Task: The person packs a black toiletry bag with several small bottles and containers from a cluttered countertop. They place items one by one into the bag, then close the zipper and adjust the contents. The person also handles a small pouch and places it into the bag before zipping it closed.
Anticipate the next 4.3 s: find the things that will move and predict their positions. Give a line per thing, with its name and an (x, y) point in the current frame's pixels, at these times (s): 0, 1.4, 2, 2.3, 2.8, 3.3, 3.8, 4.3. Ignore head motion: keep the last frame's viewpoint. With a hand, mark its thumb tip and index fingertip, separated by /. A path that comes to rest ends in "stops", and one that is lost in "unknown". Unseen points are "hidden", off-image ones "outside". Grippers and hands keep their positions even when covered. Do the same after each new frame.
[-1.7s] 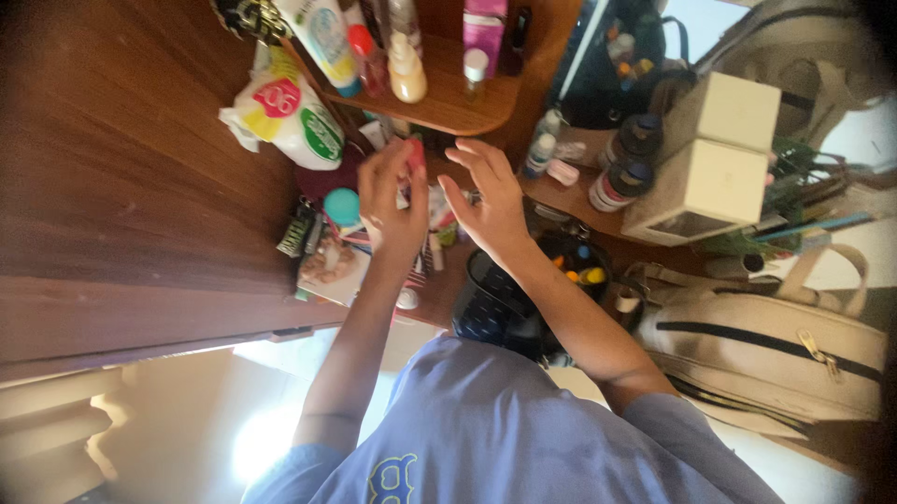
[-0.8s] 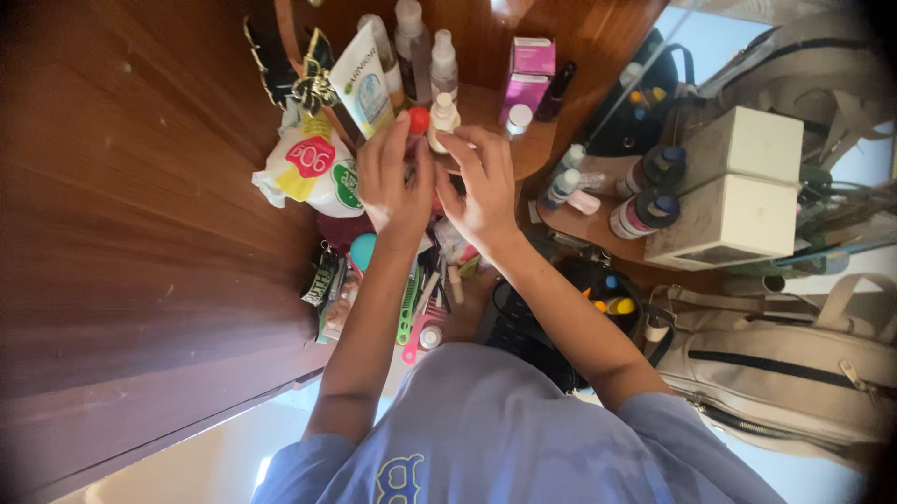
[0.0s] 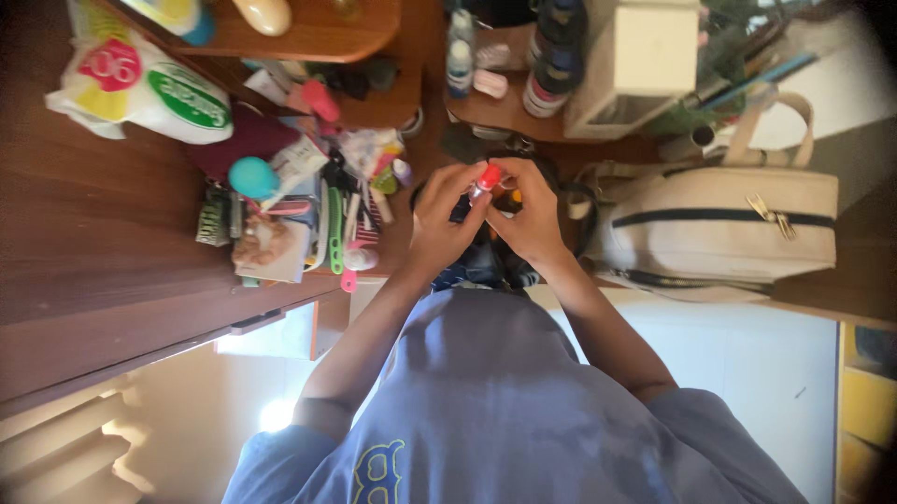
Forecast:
small red-capped bottle: (486, 181) hidden (500, 210) stops
small lilac bottle with white cap: (402, 171) (402, 171) (402, 171) (402, 171) (402, 171) (402, 171) (407, 164) (437, 172)
black zippered toiletry bag: (502, 231) (522, 225) (520, 229) (522, 228) (526, 223) (524, 210) stops
left hand: (485, 197)/(480, 165) (494, 229)/(486, 224) (502, 267)/(494, 225) (501, 259)/(504, 223) (495, 250)/(490, 228) (414, 206)/(403, 188) (406, 194)/(393, 169) (437, 196)/(423, 152)
right hand: (480, 199)/(494, 164) (503, 228)/(497, 219) (529, 290)/(525, 271) (530, 287)/(526, 273) (523, 277)/(522, 260) (423, 193)/(416, 161) (406, 172)/(406, 158) (436, 182)/(438, 161)

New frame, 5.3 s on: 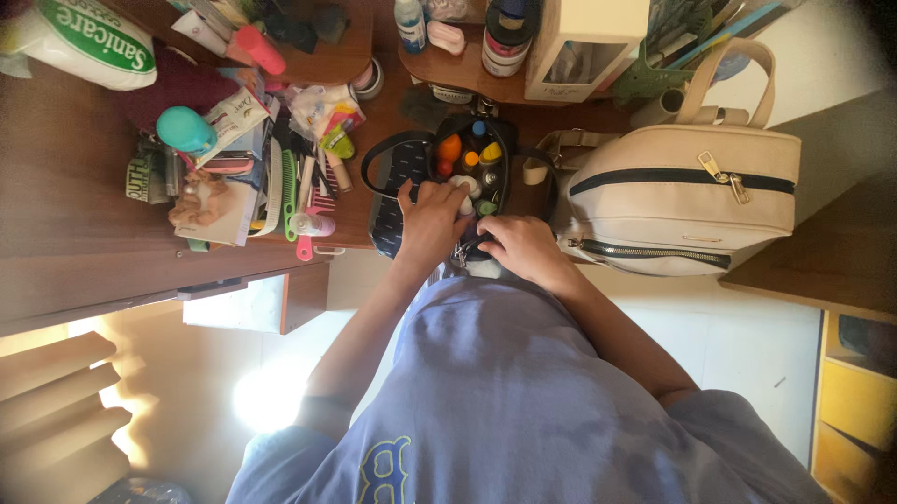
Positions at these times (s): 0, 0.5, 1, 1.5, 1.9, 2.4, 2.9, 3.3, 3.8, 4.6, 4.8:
left hand: (468, 219)/(467, 186) (464, 219)/(471, 196) (435, 227)/(434, 221) (445, 273)/(447, 262) (458, 260)/(442, 261) (455, 259)/(438, 258) (461, 257)/(434, 256) (463, 225)/(448, 227) (465, 224)/(447, 228) (437, 228)/(426, 225) (433, 224)/(424, 218)
right hand: (479, 248)/(483, 232) (475, 251)/(477, 237) (475, 261)/(476, 251) (462, 263)/(454, 256) (451, 256)/(454, 249) (451, 220)/(458, 217) (451, 201)/(457, 198) (452, 199)/(458, 196) (457, 199)/(463, 194) (500, 205)/(463, 141) (499, 211)/(444, 147)

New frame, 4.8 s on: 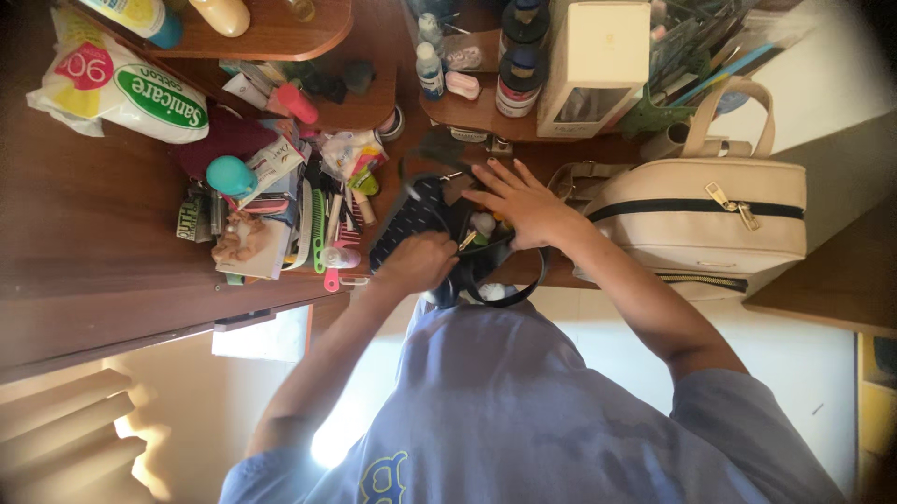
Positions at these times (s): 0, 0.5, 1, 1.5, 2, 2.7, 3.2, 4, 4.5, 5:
black zippered toiletry bag: (476, 227) (485, 224) (492, 211) (484, 215) stops
left hand: (454, 263)/(445, 257) (460, 212)/(460, 202) (478, 184)/(482, 165) (460, 227)/(446, 210) (461, 217)/(462, 201) (478, 211)/(455, 201) (471, 211)/(473, 189) (492, 209)/(486, 178) (464, 232)/(469, 205) (460, 237)/(466, 225)
right hand: (517, 250)/(465, 192) (502, 256)/(524, 216) (487, 237)/(524, 213) (506, 238)/(526, 218) (511, 251)/(517, 256) (498, 230)/(526, 232) (507, 220)/(518, 223) (508, 200)/(504, 186) (483, 240)/(484, 222) (489, 226)/(507, 217)

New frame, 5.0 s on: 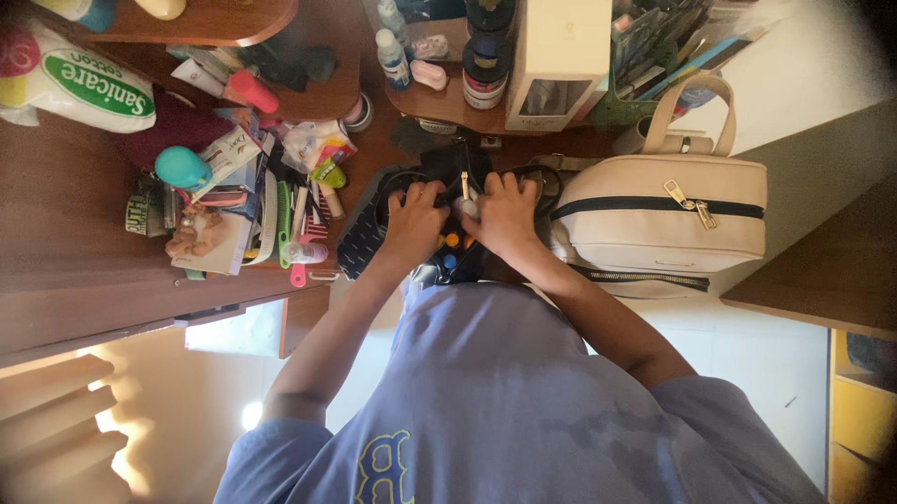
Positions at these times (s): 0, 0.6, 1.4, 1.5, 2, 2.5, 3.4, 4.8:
black zippered toiletry bag: (457, 213) (458, 214) (456, 217) (452, 218) (453, 220) (458, 227) (466, 229) (473, 223)
small white jar with yellow lid: (436, 247) (436, 247) (436, 247) (436, 247) (436, 247) hidden hidden (477, 236)
left hand: (435, 229)/(442, 217) (455, 222)/(452, 216) (448, 181)/(451, 174) (441, 185)/(444, 179) (446, 210)/(446, 206) (448, 220)/(447, 217) (463, 241)/(449, 247) (455, 243)/(453, 238)
right hand: (464, 218)/(482, 209) (469, 222)/(478, 211) (490, 178)/(451, 160) (482, 179)/(444, 164) (466, 176)/(453, 167) (474, 172)/(457, 161) (475, 237)/(490, 241) (477, 247)/(494, 219)

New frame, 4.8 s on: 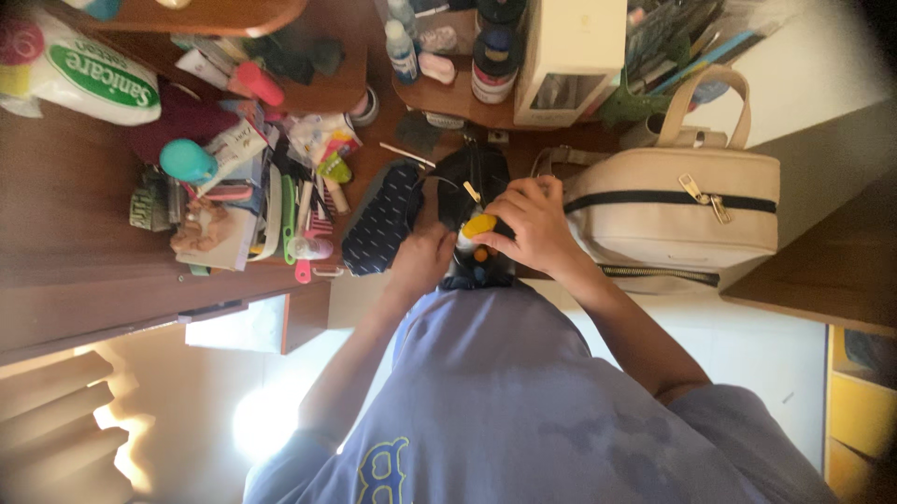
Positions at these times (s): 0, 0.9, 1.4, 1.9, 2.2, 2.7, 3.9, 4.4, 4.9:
black zippered toiletry bag: (472, 217) (470, 203) (469, 206) (473, 217) (474, 224) (473, 223) (477, 210) (472, 211) (496, 207)
small white jar with yellow lid: (476, 230) (414, 122) stops
left hand: (454, 237)/(452, 232) (420, 127)/(409, 103) (420, 131)/(389, 89) (471, 205)/(471, 203) (468, 217)/(471, 215) (471, 229)/(472, 223) (478, 300)/(478, 292) (450, 216)/(441, 202) (479, 223)/(470, 199)
right hand: (477, 240)/(493, 211) (474, 199)/(473, 179) (476, 165)/(486, 150) (467, 146)/(470, 139) (471, 139)/(462, 122) (456, 145)/(471, 125) (479, 167)/(511, 129) (505, 218)/(504, 196) (522, 215)/(532, 193)

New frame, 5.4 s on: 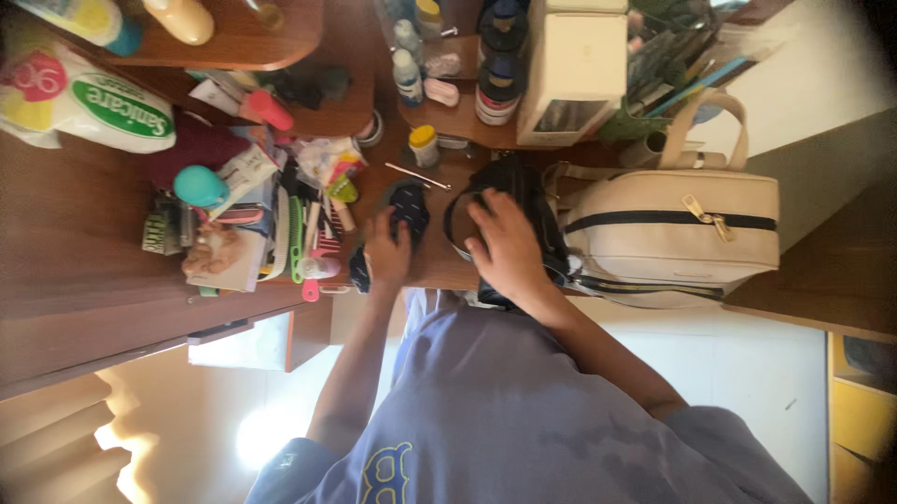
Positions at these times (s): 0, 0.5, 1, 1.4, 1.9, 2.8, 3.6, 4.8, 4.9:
navy patterned pouch: (394, 231) (406, 244) (414, 230) (417, 213) (413, 229) (395, 195) (402, 234) (413, 236) (416, 235)
left hand: (405, 228)/(390, 211) (398, 235)/(380, 215) (414, 228)/(407, 217) (420, 191)/(415, 178) (426, 244)/(430, 223) (397, 189)/(399, 189) (392, 172)/(393, 170) (419, 248)/(423, 237) (417, 248)/(413, 240)
right hand: (471, 244)/(475, 209) (444, 251)/(448, 248) (421, 223)/(427, 228) (403, 277)/(408, 226) (433, 246)/(445, 235) (411, 234)/(426, 221) (414, 259)/(428, 262) (433, 229)/(438, 201) (437, 230)/(439, 200)

